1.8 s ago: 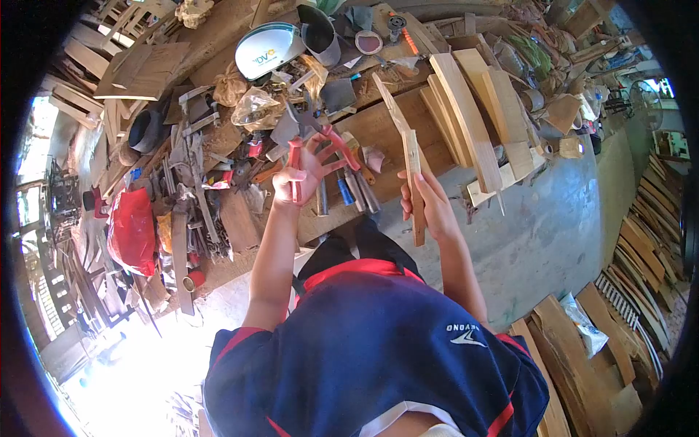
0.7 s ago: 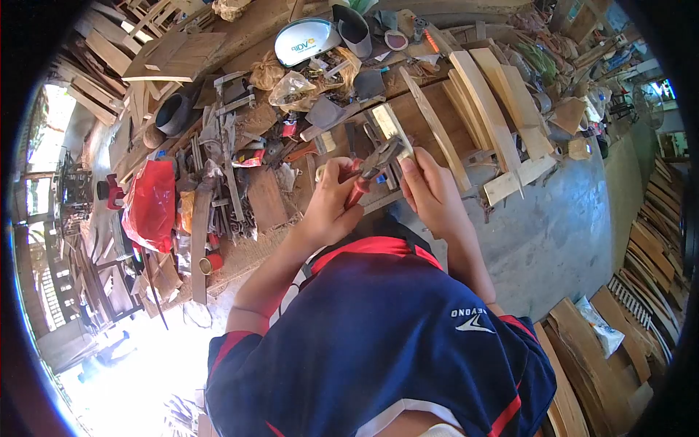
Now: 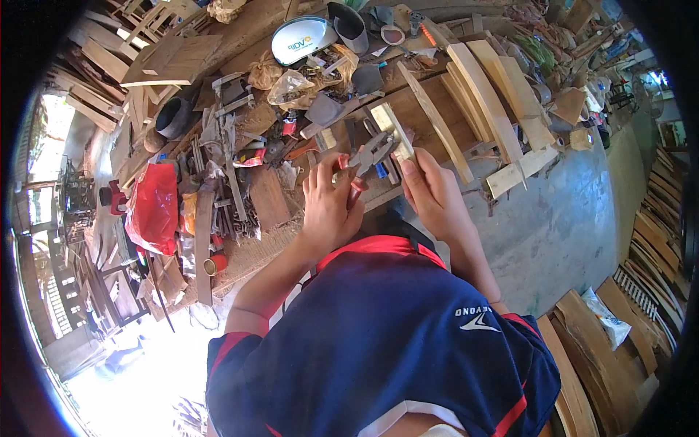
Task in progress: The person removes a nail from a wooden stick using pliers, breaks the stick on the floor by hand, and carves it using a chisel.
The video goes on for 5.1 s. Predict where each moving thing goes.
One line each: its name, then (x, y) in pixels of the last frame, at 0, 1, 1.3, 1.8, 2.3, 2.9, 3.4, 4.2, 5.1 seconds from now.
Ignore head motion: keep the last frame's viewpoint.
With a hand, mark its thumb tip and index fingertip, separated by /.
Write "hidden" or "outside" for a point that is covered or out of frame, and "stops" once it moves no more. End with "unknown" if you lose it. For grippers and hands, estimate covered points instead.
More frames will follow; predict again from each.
red-handled pliers: (359, 167) (352, 160) (347, 153) (345, 129) (334, 135) (339, 131) (323, 156) (332, 191) (352, 157)
short pale wooden stick: (401, 149) (398, 142) (394, 138) (394, 151) (382, 131) (382, 136) (373, 121) (368, 122) (403, 63)
left hand: (351, 199)/(352, 184) (336, 191)/(340, 148) (334, 172)/(336, 124) (334, 146)/(333, 122) (315, 164)/(325, 123) (325, 151)/(325, 124) (337, 184)/(345, 153) (337, 211)/(350, 188) (379, 126)/(375, 138)
right hand: (407, 165)/(411, 177) (408, 152)/(401, 173) (404, 147)/(399, 168) (403, 120)/(378, 146) (391, 129)/(383, 156) (384, 118)/(373, 142) (381, 129)/(374, 150) (373, 146)/(383, 124) (411, 73)/(404, 86)

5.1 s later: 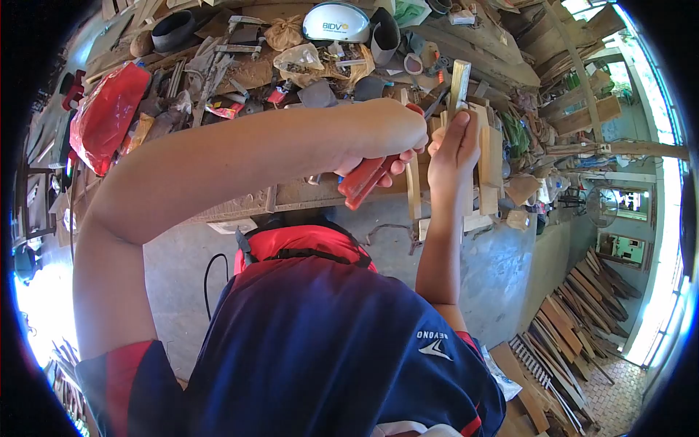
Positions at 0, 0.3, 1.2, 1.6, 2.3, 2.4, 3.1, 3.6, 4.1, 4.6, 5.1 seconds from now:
red-handled pliers: (388, 156) (388, 154) (423, 118) (429, 124) (421, 158) (432, 163) (380, 179) (383, 185) (380, 170) (342, 176) (323, 188)
short pale wooden stick: (458, 104) (457, 105) (464, 105) (474, 107) (469, 116) (477, 119) (448, 120) (434, 122) (419, 120) (383, 146) (362, 168)
left hand: (427, 143)/(419, 151) (422, 146)/(420, 148) (426, 158)/(422, 153) (428, 152)/(424, 155) (441, 174)/(444, 169) (450, 182)/(450, 174) (380, 206)/(390, 196) (388, 208)/(402, 202) (393, 174)/(397, 196) (353, 188)/(348, 188) (322, 198)/(321, 191)
right hand: (461, 116)/(445, 121) (461, 116)/(444, 125) (464, 117)/(451, 123) (472, 117)/(461, 122) (473, 126)/(458, 132) (481, 130)/(460, 133) (441, 136)/(440, 138) (433, 144)/(440, 141) (416, 142)/(423, 150) (383, 159)/(391, 166) (360, 181)/(368, 188)

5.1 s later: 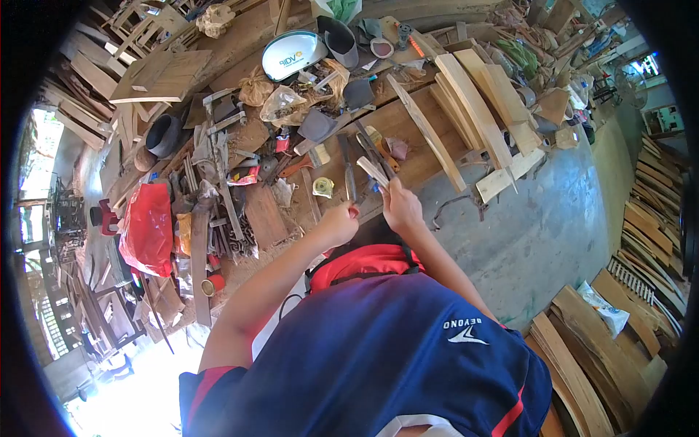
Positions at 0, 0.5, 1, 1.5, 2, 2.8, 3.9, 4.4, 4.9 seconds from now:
red-handled pliers: (353, 211) (360, 210) (363, 205) (358, 211) (359, 211) (337, 215) (331, 203) (337, 214) (345, 214)
short pale wooden stick: (378, 176) (380, 184) (382, 183) (382, 184) (383, 183) (358, 199) (357, 178) (361, 190) (367, 189)
left hand: (355, 220)/(353, 214) (368, 218)/(370, 215) (368, 209)/(373, 216) (365, 221)/(363, 222) (367, 222)/(372, 222) (327, 228)/(327, 220) (325, 215)/(323, 204) (331, 229)/(327, 220) (339, 228)/(335, 218)
right hand: (382, 189)/(393, 192) (380, 191)/(392, 198) (382, 189)/(392, 198) (379, 191)/(390, 200) (382, 193)/(393, 200) (367, 202)/(372, 199) (367, 188)/(363, 180) (367, 204)/(371, 203) (369, 209)/(373, 210)

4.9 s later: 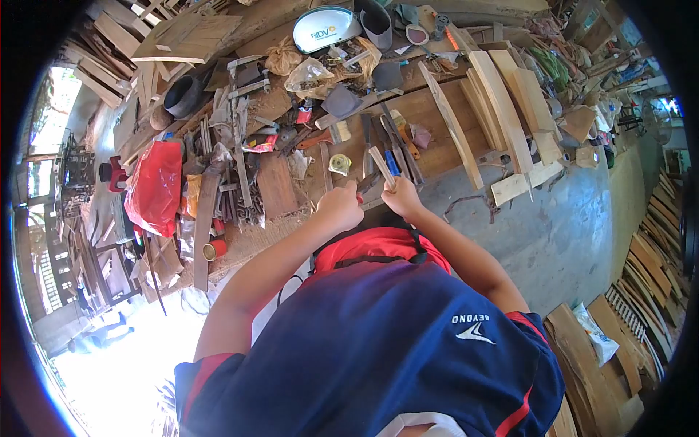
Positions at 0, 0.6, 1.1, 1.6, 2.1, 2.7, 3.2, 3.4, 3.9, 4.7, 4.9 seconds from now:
red-handled pliers: (360, 192) (369, 196) (371, 199) (353, 203) (387, 194) (398, 195) (416, 194) (415, 195) (404, 183) (385, 211) (368, 183)
short pale wooden stick: (386, 172) (392, 176) (395, 183) (419, 150) (411, 145) (415, 149) (438, 135) (436, 137) (421, 128) (466, 187) (456, 180)
left hand: (353, 206)/(350, 196) (364, 209)/(357, 197) (363, 210)/(356, 197) (351, 222)/(359, 209) (384, 209)/(406, 196) (412, 192)/(413, 200) (427, 223)/(431, 201) (426, 223)/(429, 203) (413, 206)/(420, 186) (390, 198)/(391, 200) (377, 176)/(376, 185)
right hand: (385, 192)/(389, 193) (387, 197)/(388, 198) (388, 198)/(388, 199) (412, 166)/(418, 171) (408, 156)/(414, 158) (412, 156)/(417, 158) (411, 140)/(411, 146) (406, 142)/(407, 146) (399, 133)/(399, 140) (456, 188)/(462, 190) (448, 182)/(451, 186)

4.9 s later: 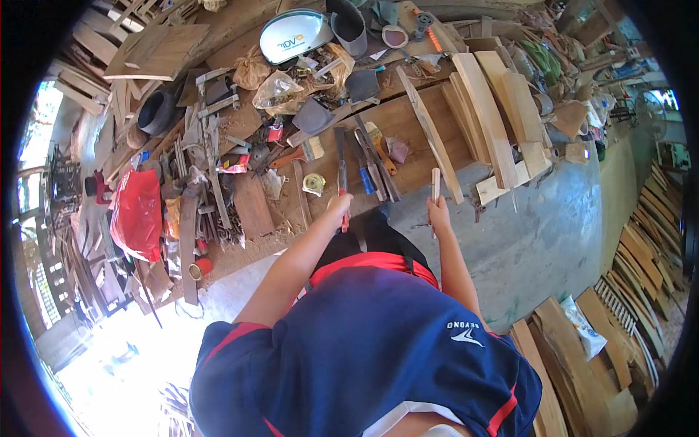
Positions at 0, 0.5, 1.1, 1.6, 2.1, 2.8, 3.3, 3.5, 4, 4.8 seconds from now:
red-handled pliers: (343, 202) (353, 147) stops
short pale wooden stick: (435, 197) (416, 154) (402, 131) (424, 187) (422, 194) (431, 182) (427, 186) (430, 183) (438, 206) (408, 255)
left hand: (352, 195)/(351, 204) (359, 209)/(358, 211) (348, 204)/(349, 205) (351, 190)/(345, 185) (349, 187)/(332, 182) (338, 231)/(333, 227) (338, 244)/(334, 240) (339, 246)/(335, 242) (367, 224)/(370, 221) (409, 277)/(416, 272)
right hand: (426, 199)/(429, 202) (409, 153)/(406, 146) (395, 140)/(404, 131) (419, 201)/(427, 193) (421, 193)/(417, 196) (429, 189)/(434, 192) (424, 193)/(428, 199) (425, 190)/(428, 194) (446, 216)/(429, 232) (387, 296)/(391, 283)

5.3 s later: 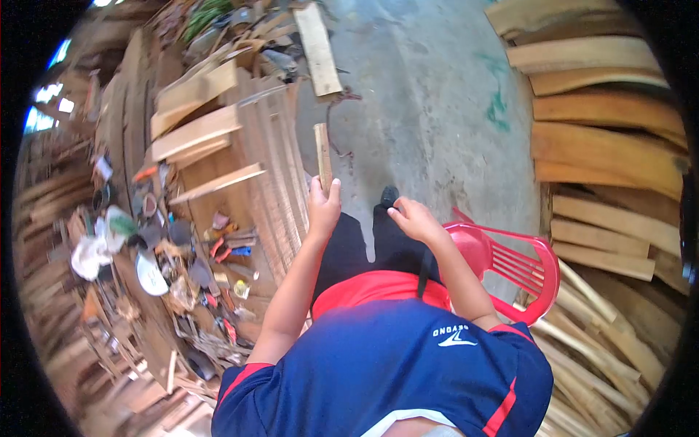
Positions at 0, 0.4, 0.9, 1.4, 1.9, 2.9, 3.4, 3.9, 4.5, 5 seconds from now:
short pale wooden stick: (324, 166) (406, 135) (417, 133) (417, 126) (422, 125) (422, 116) (419, 118) (425, 113) (425, 114) (418, 121)
left hand: (337, 179)/(332, 177) (402, 138)/(397, 134) (413, 137)/(417, 129) (410, 131)/(416, 122) (419, 128)/(422, 120) (420, 118)/(430, 117) (420, 121)/(427, 119) (427, 117)/(428, 117) (426, 117)/(429, 118) (420, 124)/(422, 124)
right hand: (391, 212)/(399, 207) (430, 169)/(429, 173) (434, 148)/(441, 152) (432, 157)/(450, 161) (432, 158)/(449, 162) (432, 157)/(449, 161) (432, 158)/(449, 161) (432, 158)/(449, 161) (432, 158)/(449, 161) (439, 154)/(450, 161)

